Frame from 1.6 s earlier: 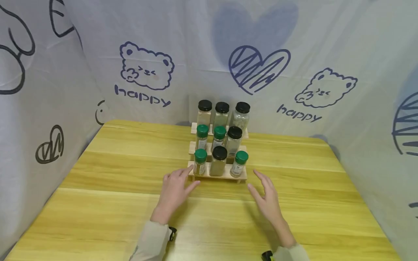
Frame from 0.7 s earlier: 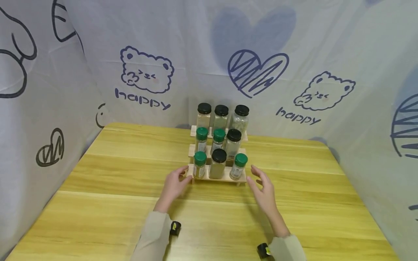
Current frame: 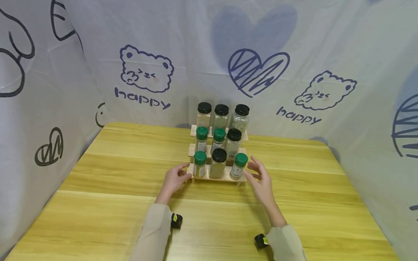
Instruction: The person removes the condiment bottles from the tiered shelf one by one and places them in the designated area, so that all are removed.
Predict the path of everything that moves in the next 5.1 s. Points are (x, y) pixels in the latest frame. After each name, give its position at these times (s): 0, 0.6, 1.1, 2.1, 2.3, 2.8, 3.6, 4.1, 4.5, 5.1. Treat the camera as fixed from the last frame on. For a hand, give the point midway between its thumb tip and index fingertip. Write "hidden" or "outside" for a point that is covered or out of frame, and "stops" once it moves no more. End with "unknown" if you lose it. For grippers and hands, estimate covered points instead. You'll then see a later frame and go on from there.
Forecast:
small green-capped spice bottle: (238, 166) (238, 166) (239, 166) (259, 158) (257, 155) (254, 155) stops
right hand: (244, 162) (240, 159) (239, 160) (259, 149) (258, 147) (253, 148) (251, 147) (255, 151) (258, 156) (252, 160)

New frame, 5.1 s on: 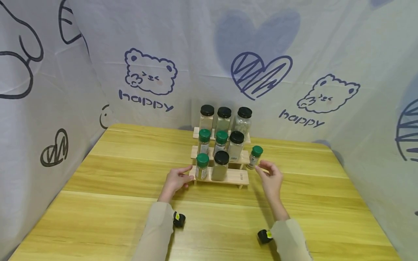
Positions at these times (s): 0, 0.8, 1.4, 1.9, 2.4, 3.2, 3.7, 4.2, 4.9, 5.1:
black-capped jar of brown spice: (220, 166) (220, 166) (220, 166) (220, 166) (220, 167) (224, 169) (235, 170) (247, 173) (264, 173) (266, 171)
right hand: (254, 162) (238, 161) (225, 159) (221, 159) (219, 161) (224, 164) (235, 165) (247, 166) (264, 166) (267, 165)

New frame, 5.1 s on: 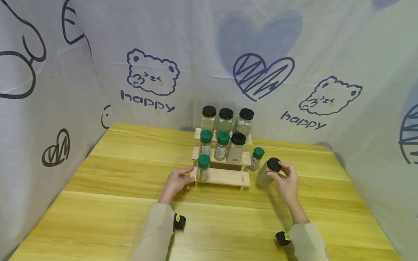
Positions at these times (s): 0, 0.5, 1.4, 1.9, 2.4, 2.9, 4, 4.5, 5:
black-capped jar of brown spice: (268, 173) (271, 167) (269, 161) stops
right hand: (269, 166) (270, 161) (268, 155) (268, 155) (269, 154) (273, 158) (253, 167) (243, 169) (228, 167)

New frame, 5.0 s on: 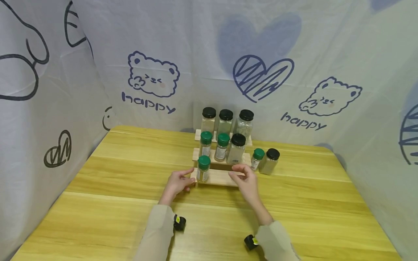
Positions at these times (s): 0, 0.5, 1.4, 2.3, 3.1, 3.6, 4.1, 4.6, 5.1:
small green-capped spice bottle: (204, 169) (204, 169) (204, 168) (208, 167) (225, 169) (238, 170) (251, 171) (263, 172) (274, 174)
right hand: (229, 168) (215, 163) (203, 160) (208, 159) (225, 160) (239, 162) (252, 163) (263, 165) (273, 166)

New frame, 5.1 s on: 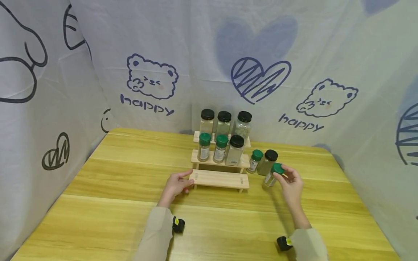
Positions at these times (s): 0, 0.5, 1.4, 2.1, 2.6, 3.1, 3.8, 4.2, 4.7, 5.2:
small green-capped spice bottle: (273, 175) (280, 173) (281, 166) stops
right hand: (272, 167) (279, 165) (280, 158) (280, 157) (283, 160) (285, 165) (273, 170) (264, 169) (252, 165) (246, 157)

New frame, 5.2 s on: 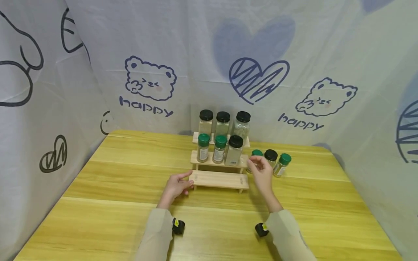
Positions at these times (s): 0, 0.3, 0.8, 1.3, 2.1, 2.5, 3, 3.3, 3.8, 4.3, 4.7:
black-capped jar of white seasoning: (234, 151) (234, 151) (234, 151) (234, 150) (237, 153) (240, 154) (248, 157) (253, 160) (261, 164) (262, 168) (260, 170)
right hand: (246, 158) (242, 152) (236, 143) (234, 144) (237, 149) (241, 151) (250, 154) (256, 156) (262, 161) (262, 164) (260, 165)

